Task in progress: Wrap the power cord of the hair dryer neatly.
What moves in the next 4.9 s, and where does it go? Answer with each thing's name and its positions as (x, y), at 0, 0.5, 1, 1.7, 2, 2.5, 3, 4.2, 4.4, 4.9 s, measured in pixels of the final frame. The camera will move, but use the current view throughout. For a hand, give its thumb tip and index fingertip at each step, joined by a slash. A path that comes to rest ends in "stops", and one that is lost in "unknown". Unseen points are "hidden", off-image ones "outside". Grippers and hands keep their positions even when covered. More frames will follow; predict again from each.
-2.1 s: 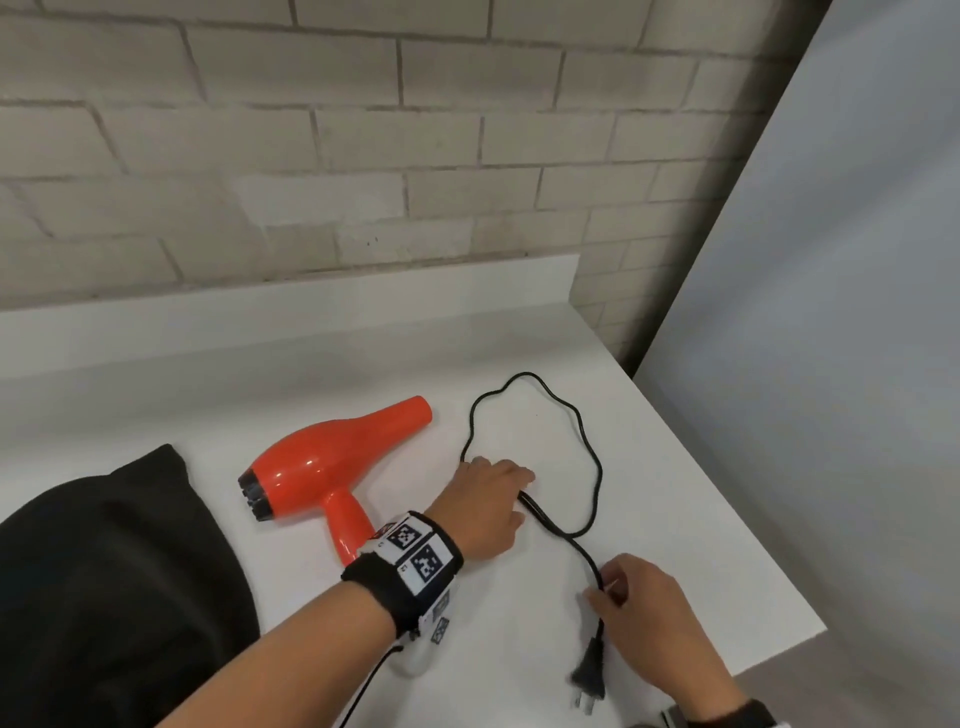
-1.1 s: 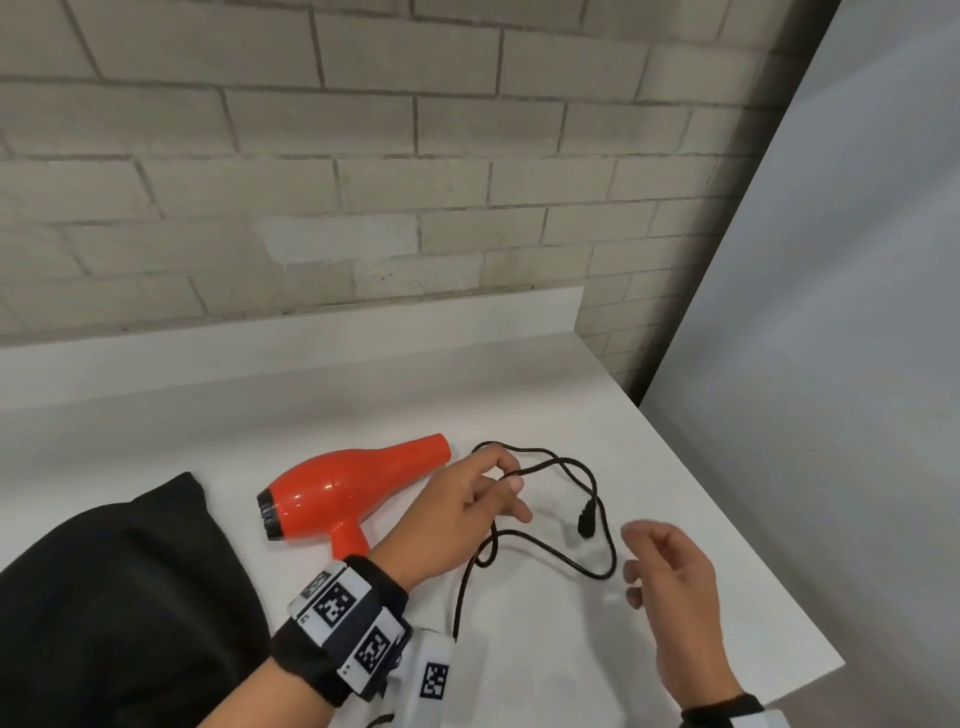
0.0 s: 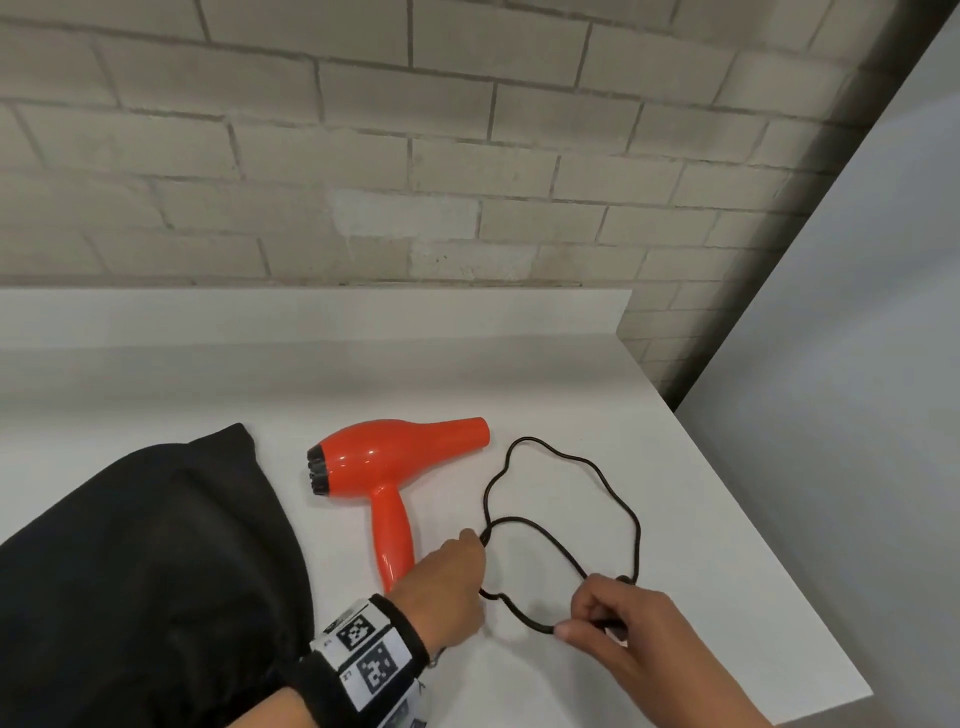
red hair dryer with black power cord: (387, 456) (386, 457) (386, 451) (384, 439) (396, 503) (392, 577) (364, 599) (362, 626) stops
left hand: (471, 605)/(470, 562) (465, 606)/(467, 581) (495, 554)/(495, 553) (440, 439)/(456, 432) (450, 395)/(473, 377) (393, 339)/(421, 314) (356, 348)/(393, 358) (334, 374)/(381, 398) (367, 382)/(402, 418) (334, 388)/(409, 448)
right hand: (556, 629)/(586, 640) (575, 619)/(615, 641) (551, 593)/(542, 604) (548, 487)/(545, 467) (575, 417)/(558, 419) (426, 490)/(449, 446) (323, 568)/(376, 512) (418, 555)/(400, 550) (403, 465)/(380, 466) (391, 421)/(380, 382)

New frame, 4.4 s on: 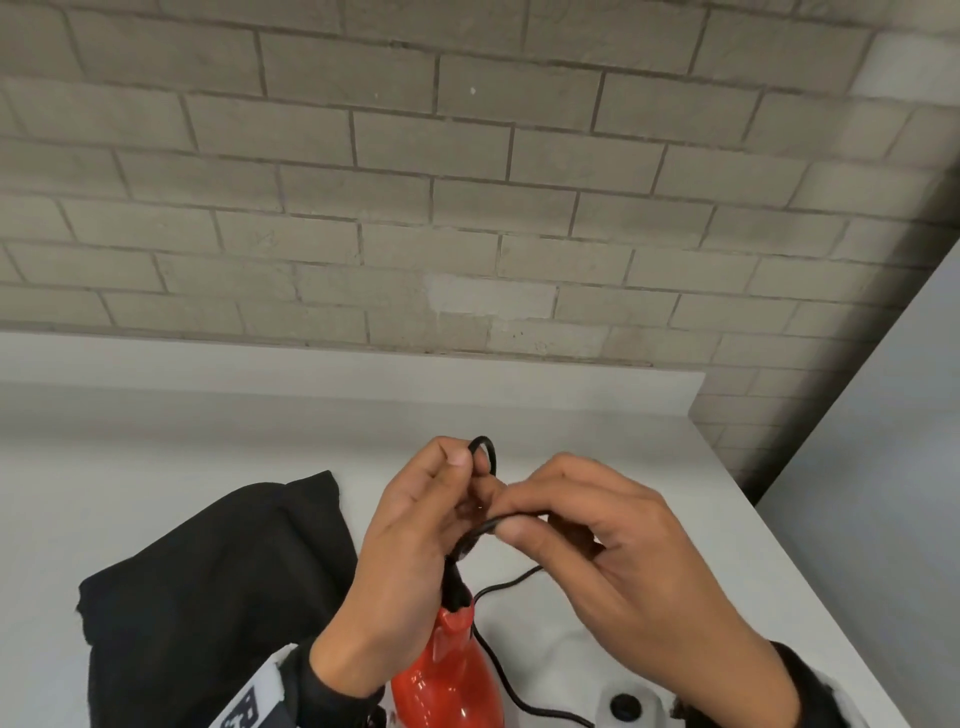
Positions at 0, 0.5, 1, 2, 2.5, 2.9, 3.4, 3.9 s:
red hair dryer with black power cord: (447, 675) (448, 676) (446, 667) (445, 655) (446, 667) stops
left hand: (471, 448)/(495, 482) (452, 451)/(499, 509) (469, 474)/(500, 503) (417, 446)/(458, 480) (445, 468)/(477, 491) (451, 473)/(483, 490) (452, 475)/(492, 499) (467, 483)/(501, 519)
right hand: (500, 523)/(481, 521) (489, 483)/(480, 449) (490, 478)/(495, 482) (527, 581)/(511, 572) (496, 574)/(493, 588) (480, 601)/(489, 535) (529, 524)/(518, 539) (507, 503)/(487, 452)

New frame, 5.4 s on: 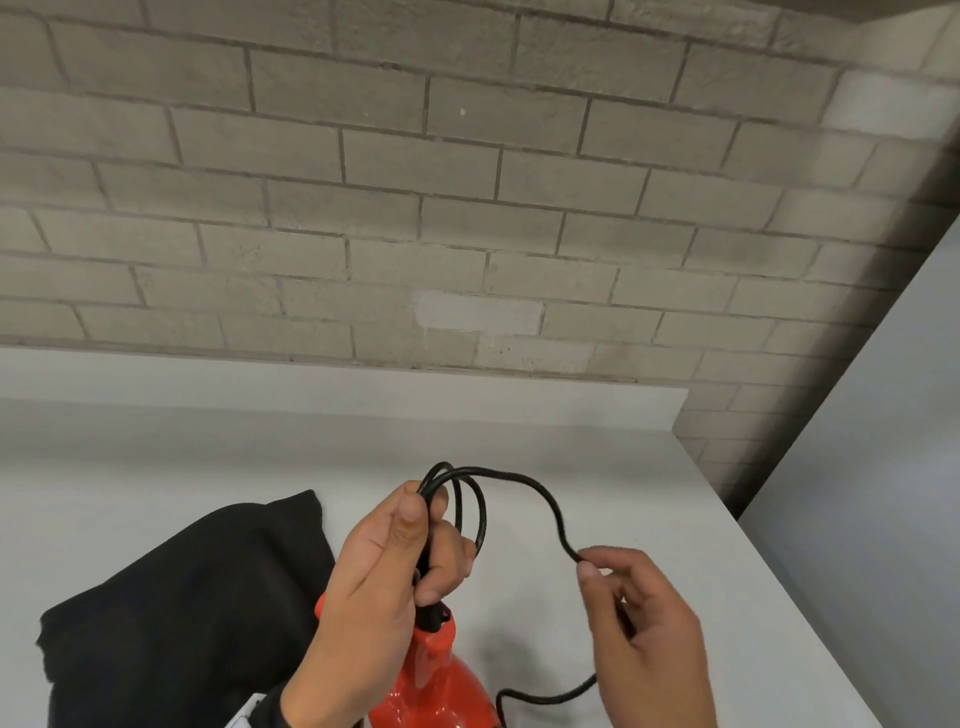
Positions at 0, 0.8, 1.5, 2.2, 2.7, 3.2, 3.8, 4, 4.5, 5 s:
red hair dryer with black power cord: (432, 687) (433, 705) outside (435, 698) (427, 694) (425, 690) (425, 686) (428, 679) (468, 696) (459, 688)
left hand: (424, 497)/(454, 529) (448, 510)/(472, 534) (491, 545)/(505, 583) (486, 515)/(488, 567) (482, 513)/(486, 566) (487, 510)/(491, 562) (474, 517)/(490, 573) (461, 531)/(498, 529) (497, 570)/(523, 547) (519, 582)/(541, 564)
right hand: (577, 577)/(570, 582) (488, 669)/(491, 667) (476, 642)/(469, 512) (523, 573)/(492, 504) (491, 579)/(490, 508) (510, 567)/(474, 507) (504, 562)/(489, 542) (508, 557)/(494, 540) (512, 577)/(507, 540) (553, 503)/(538, 499)

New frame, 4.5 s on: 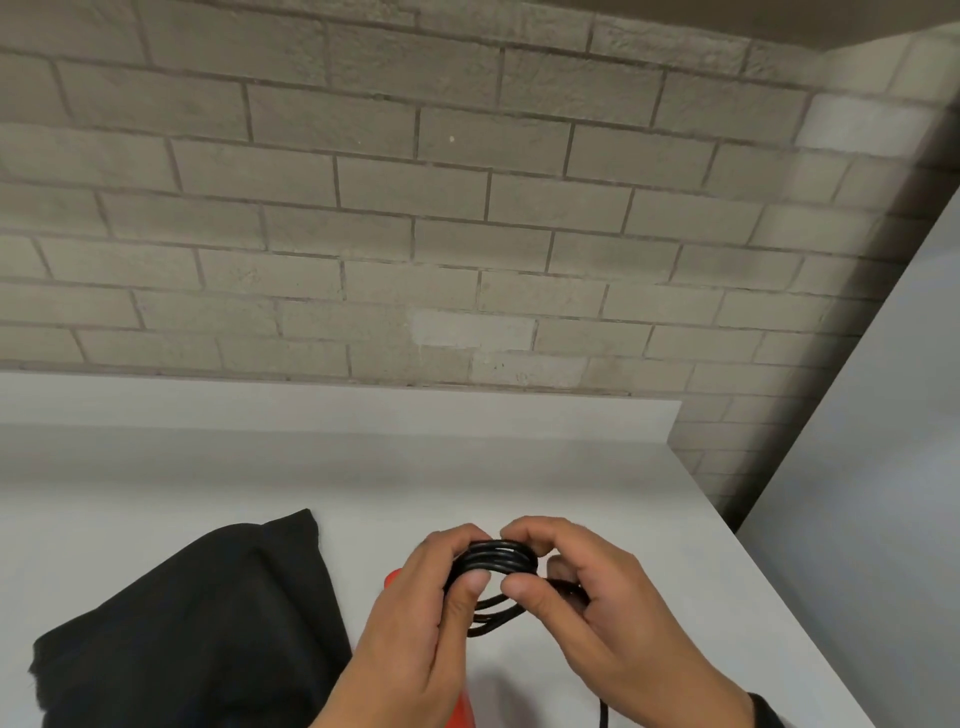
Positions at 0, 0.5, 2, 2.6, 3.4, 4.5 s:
red hair dryer with black power cord: (458, 708) (450, 701) (458, 704) (453, 707) (457, 709) (441, 693)
left hand: (486, 582)/(512, 558) (508, 594)/(529, 576) (477, 549)/(496, 535) (472, 539)/(487, 517) (471, 541)/(483, 513) (428, 519)/(432, 488)
right hand: (502, 589)/(496, 553) (541, 515)/(526, 512) (475, 595)/(502, 556) (478, 558)/(464, 584) (546, 561)/(509, 568) (664, 603)/(589, 603)

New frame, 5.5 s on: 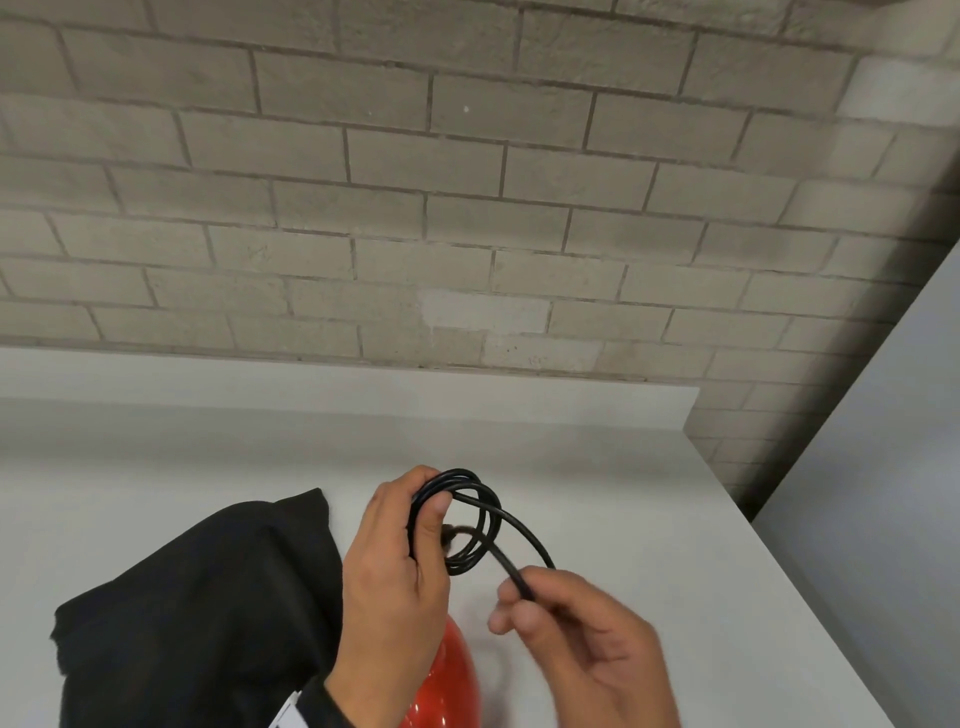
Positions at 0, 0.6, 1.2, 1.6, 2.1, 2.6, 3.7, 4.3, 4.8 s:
left hand: (442, 499)/(449, 477) (434, 493)/(442, 472) (451, 505)/(461, 482) (505, 535)/(496, 528) (477, 529)/(481, 511) (470, 508)/(474, 511) (458, 508)/(468, 491) (455, 511)/(474, 495) (450, 508)/(466, 501)
right hand: (510, 652)/(498, 616) (569, 656)/(572, 650) (521, 508)/(507, 494) (463, 477)/(446, 478) (501, 477)/(479, 477) (477, 530)/(473, 527) (463, 521)/(457, 525) (489, 510)/(473, 554) (483, 552)/(476, 553)

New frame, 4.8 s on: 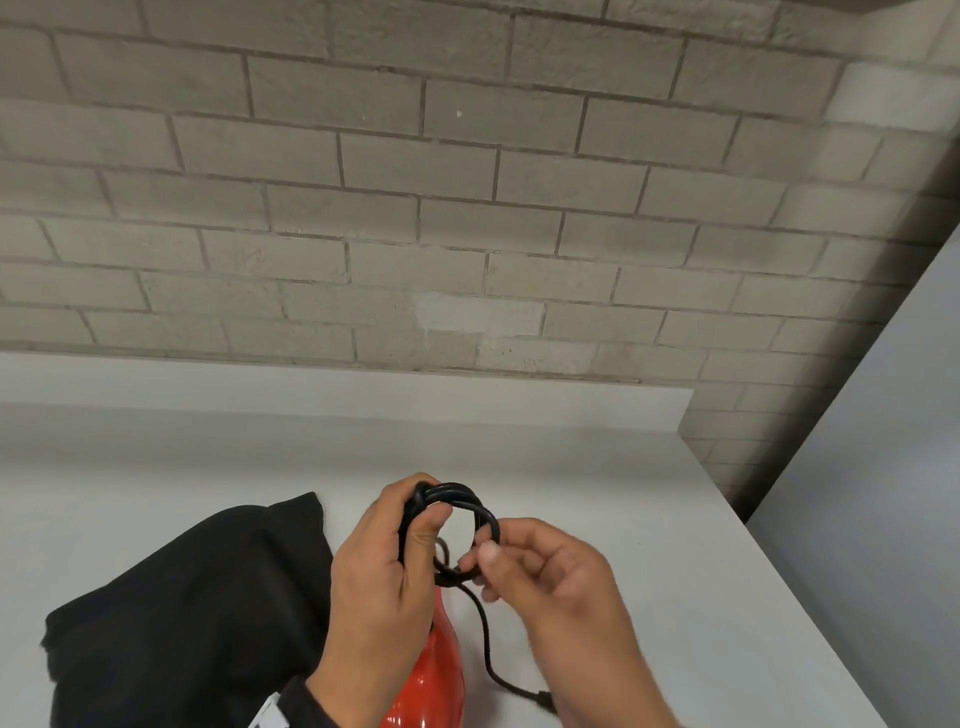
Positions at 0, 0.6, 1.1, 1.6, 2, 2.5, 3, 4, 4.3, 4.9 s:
red hair dryer with black power cord: (432, 680) (432, 680) (428, 674) (432, 666) (424, 662) (413, 652) (421, 657) (420, 658) (426, 663) (434, 669)
left hand: (441, 511)/(457, 503) (435, 503)/(449, 487) (432, 492)/(450, 486) (445, 498)/(455, 490) (438, 500)/(448, 485) (415, 495)/(427, 485) (435, 491)/(445, 495) (444, 497)/(452, 484) (452, 518)/(463, 496) (469, 534)/(471, 506)
right hand: (474, 554)/(467, 555) (447, 606)/(437, 584) (526, 595)/(498, 600) (598, 563)/(594, 543) (409, 623)/(407, 624) (597, 602)/(580, 615) (527, 631)/(538, 631) (493, 548)/(478, 537) (484, 499)/(467, 500) (472, 477)/(462, 475)

